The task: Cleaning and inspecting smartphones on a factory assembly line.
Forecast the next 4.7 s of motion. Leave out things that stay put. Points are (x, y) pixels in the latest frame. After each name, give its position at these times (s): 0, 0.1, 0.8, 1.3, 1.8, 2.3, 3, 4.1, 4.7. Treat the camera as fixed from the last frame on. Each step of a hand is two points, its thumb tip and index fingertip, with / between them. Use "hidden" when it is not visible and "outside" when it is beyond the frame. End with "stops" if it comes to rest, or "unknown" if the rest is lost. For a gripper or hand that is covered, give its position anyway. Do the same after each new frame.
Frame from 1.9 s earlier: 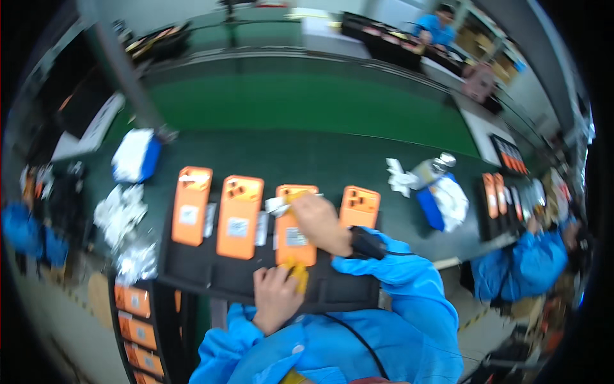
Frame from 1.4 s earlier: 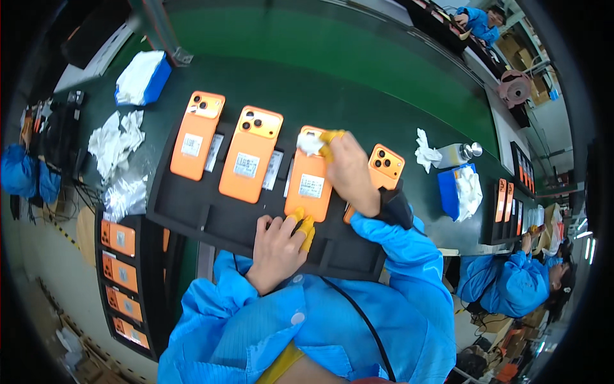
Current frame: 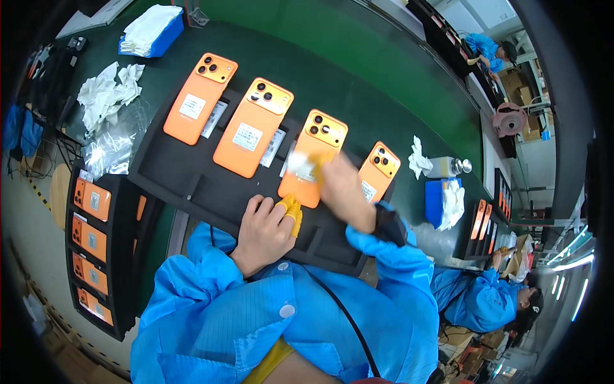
crumpled white wipe: (300, 164) (318, 129) (286, 142) (290, 206) (289, 93) (271, 92) (270, 106) (275, 106) (292, 105)
black tray of orange phones: (261, 178) (261, 178) (261, 178) (262, 177) (289, 186) stops
left hand: (290, 225)/(286, 219) (289, 224)/(286, 218) (288, 227)/(286, 220) (260, 212)/(252, 199) (288, 227)/(281, 214) (268, 215)/(261, 204) (269, 215)/(261, 206) (267, 214)/(261, 204) (269, 212)/(263, 202)
right hand: (324, 174)/(322, 165) (333, 149)/(332, 138) (305, 155)/(304, 143) (313, 209)/(310, 204) (303, 103)/(306, 97) (289, 106)/(286, 94) (293, 119)/(287, 109) (298, 119)/(292, 109) (310, 115)/(307, 104)

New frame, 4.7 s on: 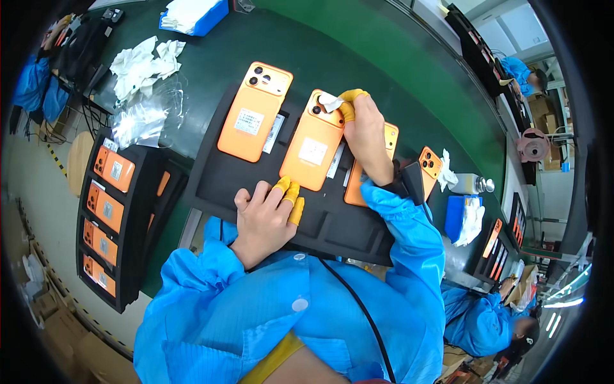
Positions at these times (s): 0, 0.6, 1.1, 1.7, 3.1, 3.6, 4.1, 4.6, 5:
crumpled white wipe: (330, 102) (302, 130) (293, 171) (273, 185) (233, 97) (239, 78) (240, 101) (260, 67) (269, 70)
left hand: (295, 204)/(290, 194) (293, 203)/(289, 193) (298, 208)/(294, 198) (282, 205)/(279, 200) (248, 185)/(244, 173) (248, 172)/(243, 160) (252, 180)/(247, 166) (262, 177)/(255, 166) (261, 178)/(254, 166)
right hand: (346, 114)/(345, 103) (324, 147)/(322, 139) (316, 184)/(308, 171) (295, 191)/(293, 188) (254, 102)/(250, 87) (259, 83)/(256, 73) (258, 105)/(254, 98) (269, 73)/(266, 68) (282, 77)/(279, 71)

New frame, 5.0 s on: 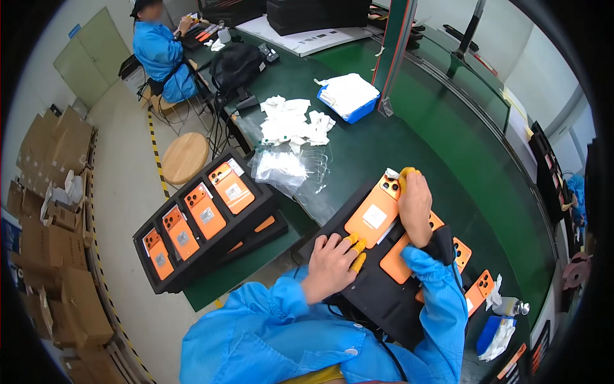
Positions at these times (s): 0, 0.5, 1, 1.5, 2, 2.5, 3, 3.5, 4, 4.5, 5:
crumpled white wipe: (391, 174) (371, 181) (354, 224) (342, 217) (378, 199) (399, 257) (484, 325) (478, 330) stops
folded white wipe: hidden hidden hidden hidden hidden hidden hidden (497, 325) (480, 310) (466, 309) (467, 309)
black tray of orange phones: (391, 274) (391, 274) (391, 274) (391, 274) (391, 274) (391, 264) (395, 277) (402, 284) stops
left hand: (360, 258)/(360, 247) (352, 255)/(353, 244) (350, 260)/(352, 248) (347, 262)/(347, 253) (343, 256)/(345, 247) (354, 273)/(361, 267) (366, 320)/(379, 313) (371, 324)/(383, 302) (463, 371)/(511, 302) (435, 374)/(478, 330) (438, 379)/(456, 360)
right hand: (404, 186)/(403, 180) (381, 193)/(381, 187) (367, 233)/(369, 226) (354, 226)/(354, 219) (385, 212)/(385, 204) (402, 266)/(408, 257) (476, 332)/(482, 331) (496, 332)/(501, 333) (479, 315)/(485, 312) (467, 311)/(473, 308) (469, 314)/(474, 309)

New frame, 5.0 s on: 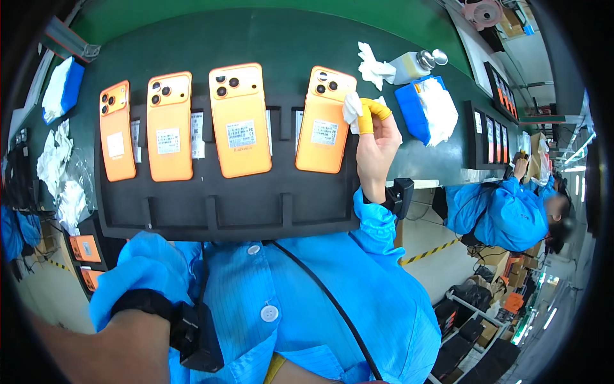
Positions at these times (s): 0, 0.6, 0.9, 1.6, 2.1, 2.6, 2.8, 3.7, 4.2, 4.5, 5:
folded white wipe: (352, 110) (298, 176) (296, 178) (284, 176) (346, 157) (436, 59) (436, 60) (338, 102) (333, 104) (332, 101) (339, 113)
right hand: (361, 113)/(363, 104) (310, 163)/(303, 143) (310, 158)/(302, 137) (300, 168)/(290, 157) (355, 128)/(342, 116) (440, 78)/(437, 69) (436, 78)/(432, 69) (340, 121)/(337, 106) (337, 123)/(334, 110) (336, 122)/(333, 107) (341, 132)/(339, 117)

